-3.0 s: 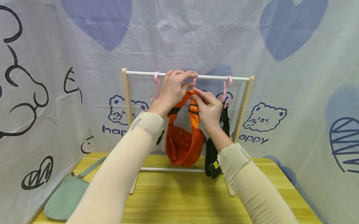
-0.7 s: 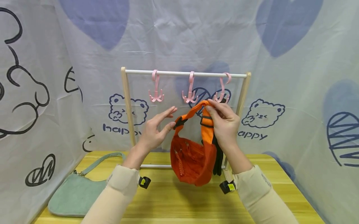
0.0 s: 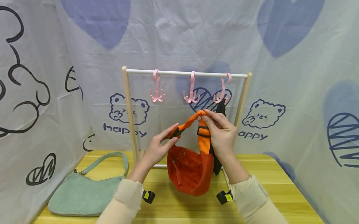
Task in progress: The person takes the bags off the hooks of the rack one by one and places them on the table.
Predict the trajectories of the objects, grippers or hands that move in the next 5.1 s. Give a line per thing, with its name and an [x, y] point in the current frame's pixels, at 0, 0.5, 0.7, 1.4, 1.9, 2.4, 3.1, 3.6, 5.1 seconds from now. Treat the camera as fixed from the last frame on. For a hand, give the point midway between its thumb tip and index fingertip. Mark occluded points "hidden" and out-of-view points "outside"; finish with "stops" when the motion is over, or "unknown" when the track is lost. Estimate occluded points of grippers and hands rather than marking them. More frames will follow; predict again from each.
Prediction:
orange waist bag: [190, 170] [185, 179] [183, 179] [182, 182] [177, 183] [173, 183] [174, 186] [176, 186] [178, 190]
left hand: [177, 130] [170, 137] [168, 137] [162, 136] [158, 137] [151, 139] [149, 146] [152, 153] [155, 163]
right hand: [203, 113] [203, 122] [205, 126] [203, 140] [198, 155] [199, 168] [205, 166] [208, 165] [208, 169]

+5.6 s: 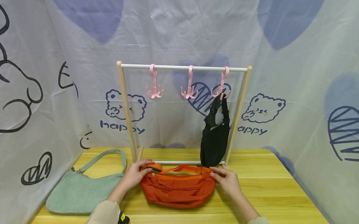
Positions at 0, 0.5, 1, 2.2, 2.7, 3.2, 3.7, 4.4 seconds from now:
left hand: [154, 162] [154, 164] [154, 165] [151, 162] [153, 157] [159, 146] [167, 135] [189, 127]
right hand: [208, 168] [208, 170] [208, 170] [209, 171] [215, 163] [224, 148] [233, 131] [243, 94]

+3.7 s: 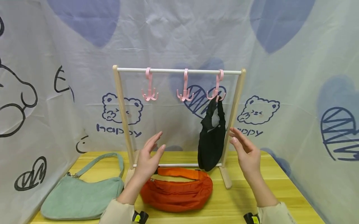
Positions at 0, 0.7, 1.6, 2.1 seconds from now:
left hand: [164, 137] [185, 129] [202, 117] [206, 112]
right hand: [229, 132] [237, 96] [226, 75] [218, 76]

